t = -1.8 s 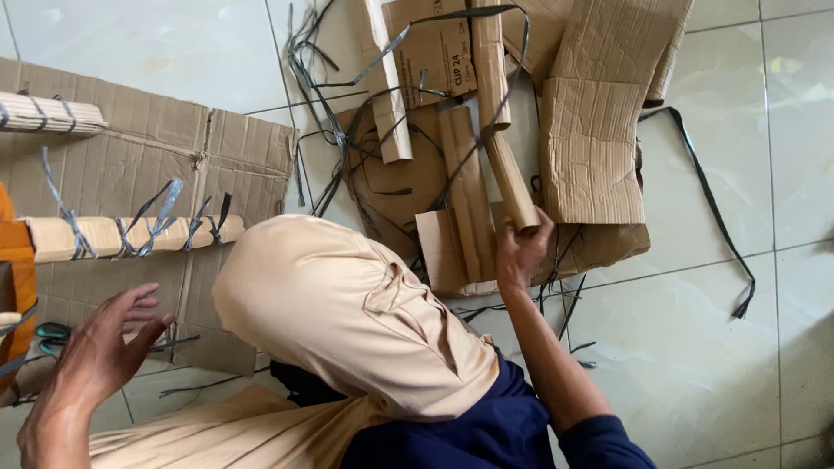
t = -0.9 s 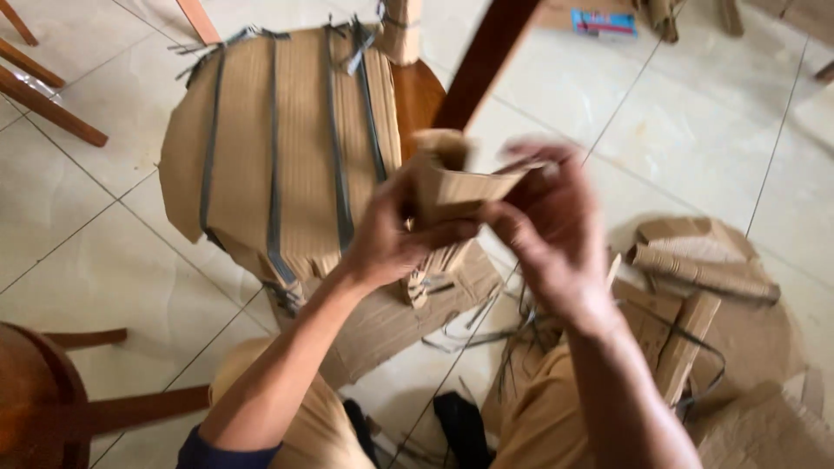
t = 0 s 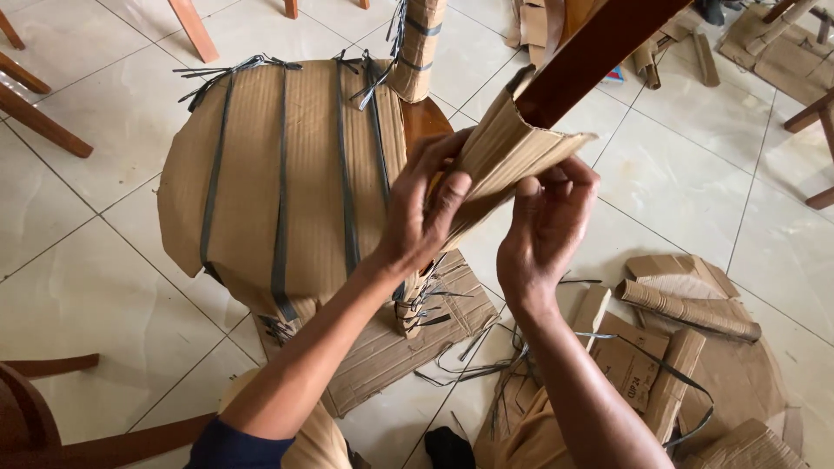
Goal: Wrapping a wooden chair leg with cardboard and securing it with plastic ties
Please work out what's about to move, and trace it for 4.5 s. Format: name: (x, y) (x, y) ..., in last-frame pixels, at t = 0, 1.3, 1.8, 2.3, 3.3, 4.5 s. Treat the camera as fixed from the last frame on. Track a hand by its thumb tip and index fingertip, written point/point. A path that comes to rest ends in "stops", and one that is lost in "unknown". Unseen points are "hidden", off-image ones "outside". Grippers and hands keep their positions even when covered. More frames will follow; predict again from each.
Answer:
folded cardboard sleeve: (502, 163) (491, 163) (491, 173) (476, 189) (494, 177) (505, 170)
left hand: (469, 175)/(474, 133) (457, 172)/(484, 172) (465, 182)/(483, 207) (463, 189)/(481, 199) (465, 197)/(476, 150) (491, 224)/(461, 182)
right hand: (525, 179)/(545, 152) (440, 162)/(462, 151) (456, 179)/(461, 157) (503, 153)/(465, 152) (556, 157)/(528, 130) (539, 129)/(484, 146)

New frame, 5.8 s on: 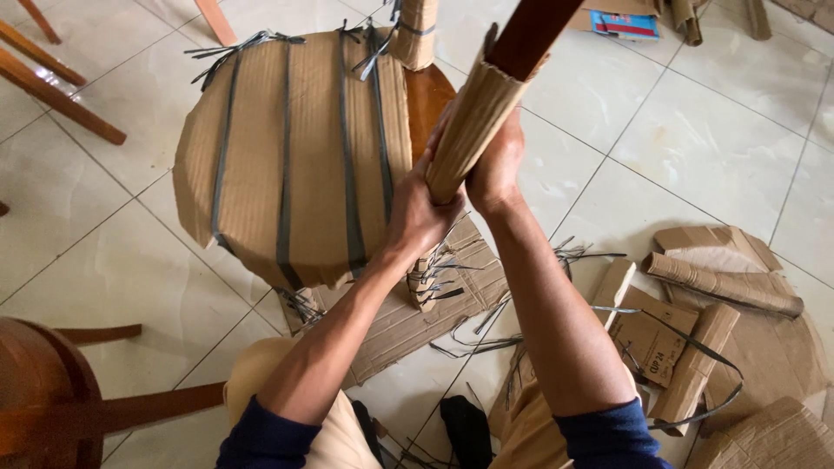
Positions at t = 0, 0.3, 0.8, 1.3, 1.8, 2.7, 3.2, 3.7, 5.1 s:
folded cardboard sleeve: (474, 124) (468, 124) (461, 118) (461, 131) (469, 128) (469, 126) (498, 99) hidden (492, 111)
left hand: (461, 196)/(443, 150) (474, 179)/(456, 137) (453, 177)/(449, 159) (470, 181)/(461, 172) (481, 168)/(466, 169) (474, 175)/(461, 167) (453, 205)/(411, 129) (402, 418)/(402, 394) outside
right hand: (515, 92)/(460, 105) (511, 102)/(466, 90) (496, 102)/(489, 65) (460, 57)/(497, 33) (459, 80)/(478, 60) (460, 65)/(479, 57) (435, 155)/(464, 122) (373, 348)/(375, 327) outside

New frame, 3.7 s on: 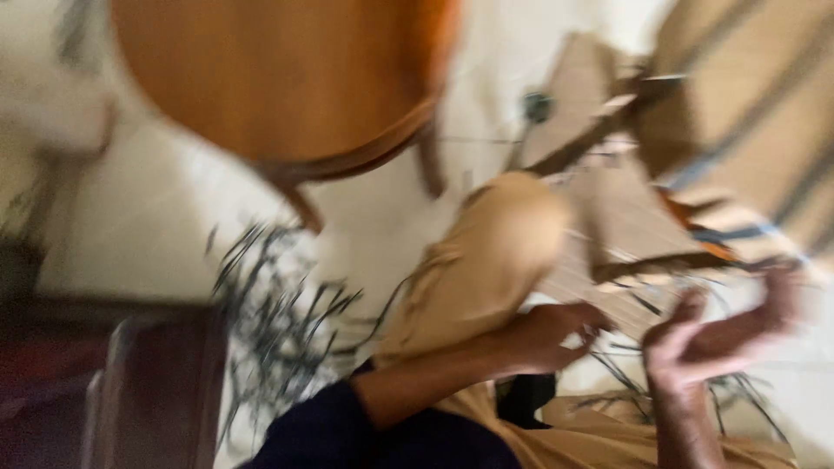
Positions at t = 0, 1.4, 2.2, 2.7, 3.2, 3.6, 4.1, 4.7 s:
left hand: (587, 350)/(606, 337) (326, 277)/(319, 274) outside outside outside outside outside outside
right hand: (710, 294)/(765, 286) (508, 319)/(508, 306) outside outside outside outside outside outside

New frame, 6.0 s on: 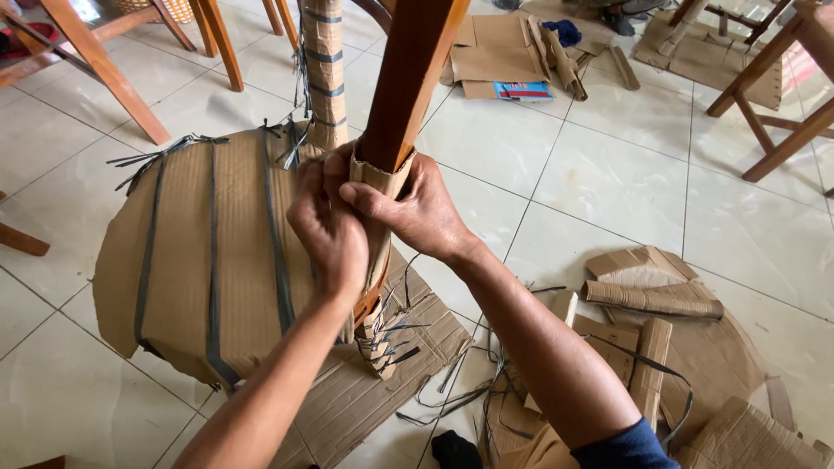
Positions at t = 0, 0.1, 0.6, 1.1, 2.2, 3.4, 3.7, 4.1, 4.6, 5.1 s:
dark plastic tie strip: (407, 267) (319, 167) (319, 191) (323, 204) (375, 250) (354, 259) (372, 212) (376, 226) (375, 224) (382, 223)
left hand: (335, 164)/(357, 160) (340, 164)/(357, 152) (341, 184)/(353, 170) (343, 188)/(348, 180) (356, 220)/(364, 212) (388, 252)/(388, 249) (424, 270)/(417, 251) (392, 243)/(360, 209) (361, 209)/(369, 185) (372, 213)/(366, 236)
right hand: (331, 188)/(344, 180) (330, 188)/(344, 177) (345, 197)/(397, 181) (391, 215)/(401, 219) (404, 280)/(388, 243) (371, 220)/(362, 201) (382, 235)/(372, 219) (386, 238)/(372, 223) (386, 223)/(372, 221) (391, 230)/(382, 227)

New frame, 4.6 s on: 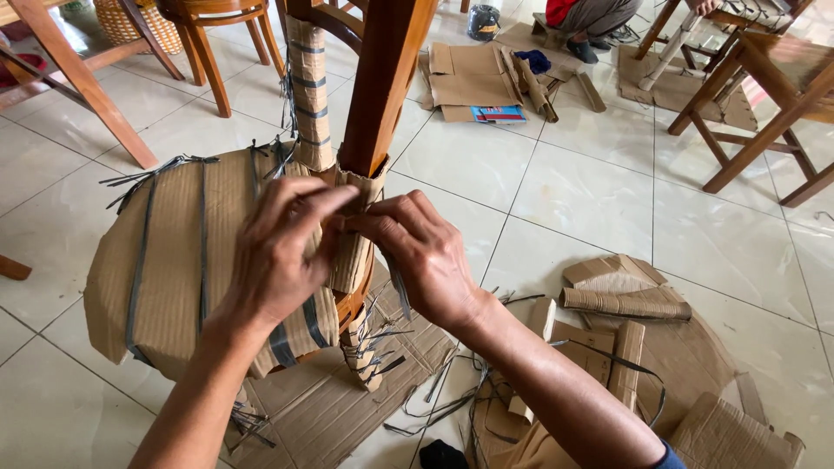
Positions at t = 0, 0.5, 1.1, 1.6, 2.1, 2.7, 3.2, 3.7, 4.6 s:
dark plastic tie strip: (354, 228) (361, 227) (357, 212) (357, 205) (370, 204) (391, 198) (386, 198) (389, 207) (357, 210)
left hand: (342, 216)/(349, 194) (352, 219)/(347, 242) (326, 205)/(336, 218) (244, 181)/(267, 200) (301, 175)/(317, 200) (376, 204)/(380, 199) (370, 204)/(372, 201) (375, 207)/(375, 203) (315, 230)/(318, 235)
right hand: (363, 225)/(352, 224) (369, 232)/(361, 230) (373, 228)/(374, 226) (409, 207)/(404, 215) (424, 196)/(421, 208) (426, 186)/(422, 193) (373, 205)/(382, 187) (376, 203)/(378, 196) (369, 202)/(366, 195)

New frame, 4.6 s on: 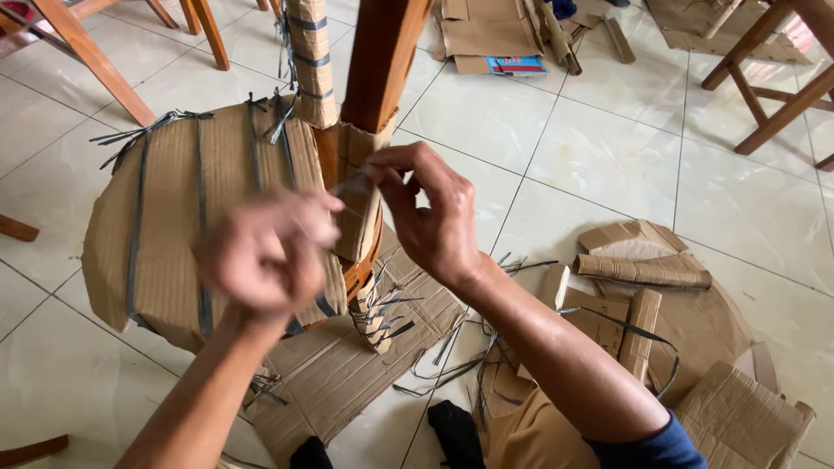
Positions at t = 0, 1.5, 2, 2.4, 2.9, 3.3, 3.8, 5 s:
dark plastic tie strip: (361, 179) (366, 175) (372, 181) (381, 174) stops
left hand: (314, 201)/(317, 206) (366, 177)/(359, 166) (364, 177)/(359, 173) (358, 169)/(383, 162) (362, 173)/(361, 163) (360, 181)/(358, 163) (344, 167)/(341, 163) (296, 237)/(286, 215)
right hand: (375, 168)/(371, 160) (374, 189)/(368, 174) (378, 177)/(379, 170) (382, 178)/(383, 179) (377, 178)/(379, 178) (376, 178)/(380, 178) (391, 180)/(389, 182) (457, 282)/(457, 276)

